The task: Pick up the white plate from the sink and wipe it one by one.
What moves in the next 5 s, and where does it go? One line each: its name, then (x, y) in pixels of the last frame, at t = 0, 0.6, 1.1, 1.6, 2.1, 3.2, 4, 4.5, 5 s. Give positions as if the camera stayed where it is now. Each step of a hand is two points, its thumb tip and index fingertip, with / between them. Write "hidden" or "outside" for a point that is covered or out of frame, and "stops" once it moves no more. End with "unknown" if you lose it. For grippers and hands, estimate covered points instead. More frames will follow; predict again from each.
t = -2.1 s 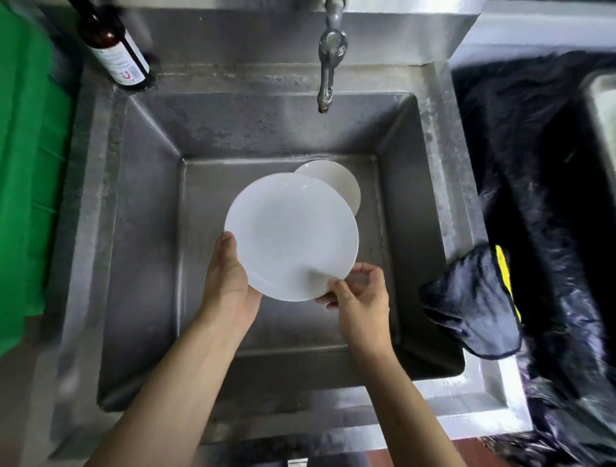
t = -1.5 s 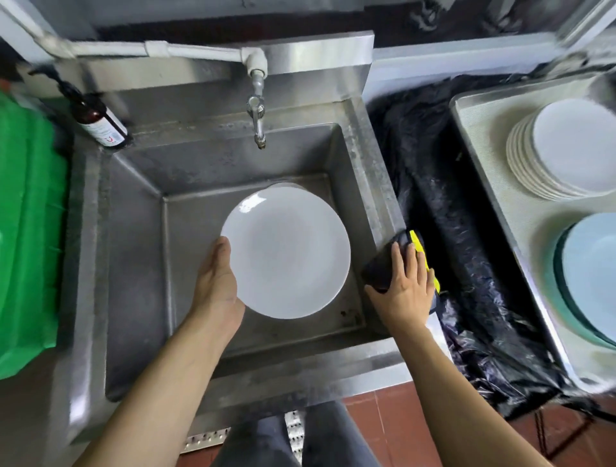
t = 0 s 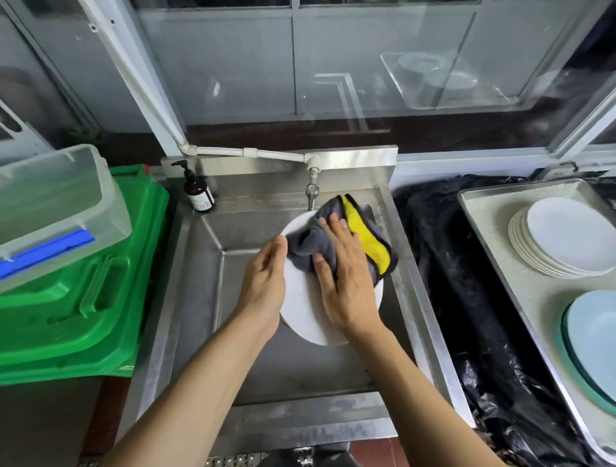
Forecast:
white plate: (325, 279) (314, 271) (310, 258) (303, 255) (297, 246) (295, 246) (288, 259) (287, 249) (276, 250)
gray and yellow cloth: (344, 241) (335, 224) (308, 239) (314, 247) (310, 245) (292, 234) (304, 222) (312, 220) (318, 253)
left hand: (280, 240)/(299, 237) (267, 233)/(279, 227) (259, 234)/(273, 226) (250, 226)/(264, 225) (245, 218)/(258, 219) (243, 216)/(256, 216) (239, 220)/(250, 223) (232, 214)/(240, 218) (221, 215)/(229, 220)
right hand: (312, 255)/(320, 222) (309, 234)/(316, 203) (277, 260)/(281, 225) (295, 261)/(298, 230) (290, 256)/(294, 225) (265, 265)/(265, 229) (280, 241)/(277, 209) (294, 230)/(294, 198) (311, 248)/(312, 219)

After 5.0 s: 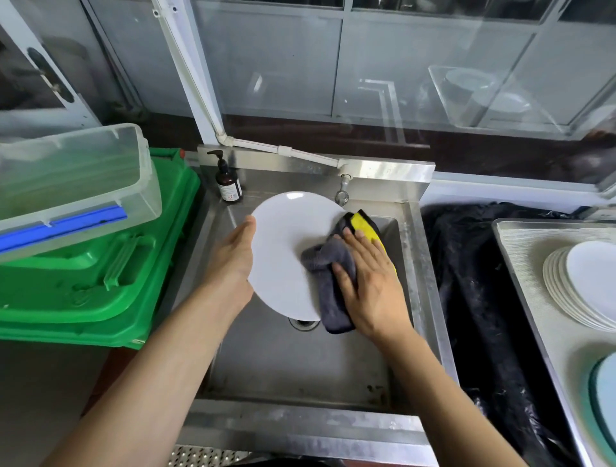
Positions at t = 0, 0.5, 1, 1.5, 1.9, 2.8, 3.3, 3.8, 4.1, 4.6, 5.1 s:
white plate: (301, 256) (326, 259) (321, 242) (335, 240) (332, 236) (322, 259) (319, 254) (318, 250) (315, 268) (309, 240) (309, 235)
gray and yellow cloth: (345, 268) (325, 247) (333, 269) (395, 243) (401, 252) (323, 229) (317, 241) (312, 250) (330, 219) (360, 242) (304, 259)
left hand: (252, 213)/(259, 219) (278, 224)/(291, 227) (269, 211)/(276, 218) (275, 215)/(280, 227) (276, 196)/(300, 201) (293, 221)/(308, 221) (293, 219)/(315, 218) (290, 209)/(306, 222) (290, 217)/(304, 215) (263, 195)/(278, 200) (272, 206)/(296, 214)
right hand: (336, 259)/(342, 230) (293, 249)/(295, 216) (315, 285)/(306, 258) (378, 230)/(374, 227) (396, 232)/(387, 232) (302, 243)/(313, 199) (293, 260)/(304, 214) (299, 262)/(306, 217) (317, 211)/(316, 191) (358, 245)/(364, 225) (282, 263)/(288, 223)

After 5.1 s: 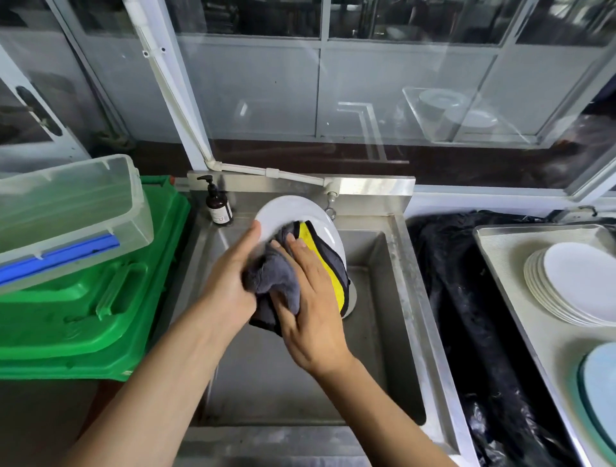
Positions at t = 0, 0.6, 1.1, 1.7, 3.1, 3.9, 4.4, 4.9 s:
white plate: (299, 252) (301, 273) (295, 266) (301, 268) (328, 292) (341, 308) (339, 304) (331, 314)
gray and yellow cloth: (296, 275) (307, 259) (328, 269) (322, 222) (393, 288) (437, 351) (445, 352) (445, 352)
left hand: (264, 226)/(286, 233) (273, 237)/(295, 238) (259, 230)/(276, 235) (267, 229)/(278, 227) (297, 251)/(310, 252) (322, 275)/(327, 274) (373, 318)/(384, 291) (318, 317)/(321, 299)
right hand: (276, 280)/(280, 242) (286, 261)/(293, 225) (320, 264)/(325, 238) (325, 215)/(319, 214) (403, 278)/(405, 289) (394, 324)/(400, 311) (376, 289)/(373, 302) (379, 309)/(370, 306)

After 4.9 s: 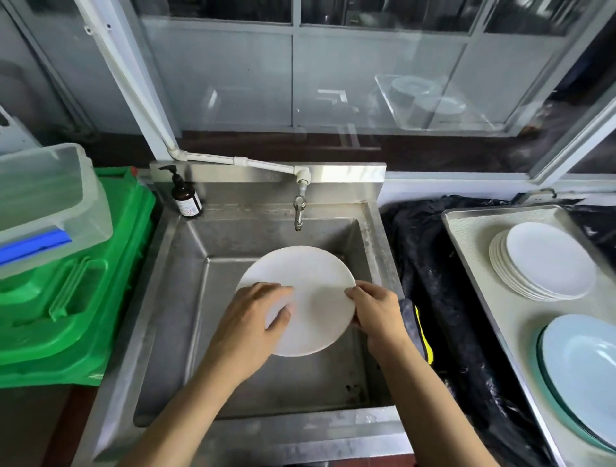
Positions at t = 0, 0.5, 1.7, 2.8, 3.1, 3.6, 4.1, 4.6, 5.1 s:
white plate: (297, 300) (304, 310) (506, 297) (549, 259) stops
left hand: (282, 304)/(286, 286) (255, 285)/(250, 269) (484, 267)/(485, 260) (538, 248)/(528, 239) (535, 253)/(537, 247) (498, 268)/(512, 263) (392, 279)/(410, 273) (288, 316)/(298, 310) (279, 314)/(286, 305)
right hand: (347, 294)/(337, 291) (359, 306)/(353, 300) (580, 310)/(567, 297) (597, 264)/(600, 259) (591, 270)/(592, 259) (539, 279)/(535, 269) (437, 282)/(430, 274) (339, 325)/(334, 317) (328, 314)/(325, 308)

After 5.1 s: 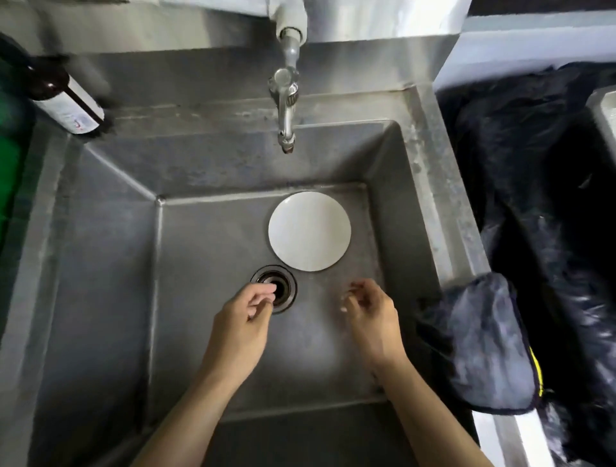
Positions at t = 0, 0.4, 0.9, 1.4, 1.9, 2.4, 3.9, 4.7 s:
white plate: (309, 231) (309, 231) (306, 234) (291, 284) (273, 302) (273, 290) (362, 418) outside
gray and yellow cloth: (483, 344) (483, 344) (483, 344) (483, 344) (483, 344) (483, 344) (521, 337) hidden
left hand: (266, 305)/(278, 292) (273, 250)/(271, 232) (271, 254)/(262, 232) (251, 312)/(260, 300) (217, 311)/(226, 303) (197, 283)/(223, 286) (101, 382)/(184, 334) outside
right hand: (349, 298)/(344, 288) (350, 248)/(349, 239) (344, 242)/(344, 230) (335, 268)/(332, 266) (325, 315)/(326, 303) (336, 332)/(343, 324) (501, 448)/(523, 268) unknown

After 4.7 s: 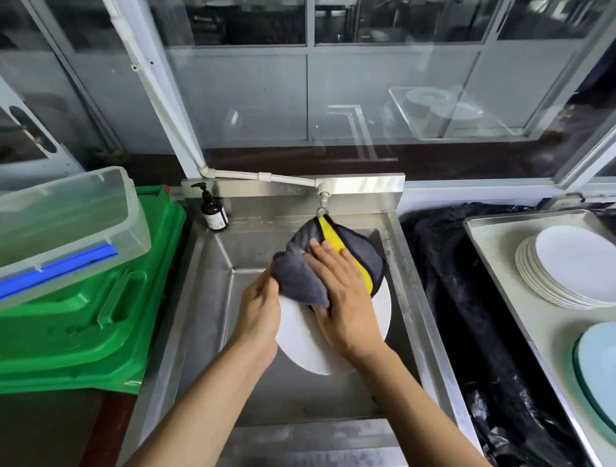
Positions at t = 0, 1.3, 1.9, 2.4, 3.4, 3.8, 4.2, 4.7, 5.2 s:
white plate: (330, 308) (313, 277) (310, 275) (302, 271) (301, 259) (310, 287) (309, 281) (313, 273) (282, 256)
gray and yellow cloth: (327, 262) (305, 303) (315, 292) (314, 297) (295, 277) (302, 257) (308, 248) (311, 227) (304, 297)
left hand: (275, 269)/(292, 269) (260, 242)/(273, 253) (254, 238)/(264, 250) (242, 234)/(256, 247) (246, 228)/(263, 234) (256, 237)/(270, 243) (254, 231)/(264, 237) (248, 229)/(263, 241) (220, 224)/(230, 232)
right hand: (318, 281)/(316, 245) (283, 337)/(275, 295) (300, 314)/(293, 278) (308, 319)/(300, 283) (278, 308)/(263, 278) (282, 298)/(270, 256) (288, 281)/(279, 242) (298, 250)/(288, 215) (299, 321)/(292, 283)

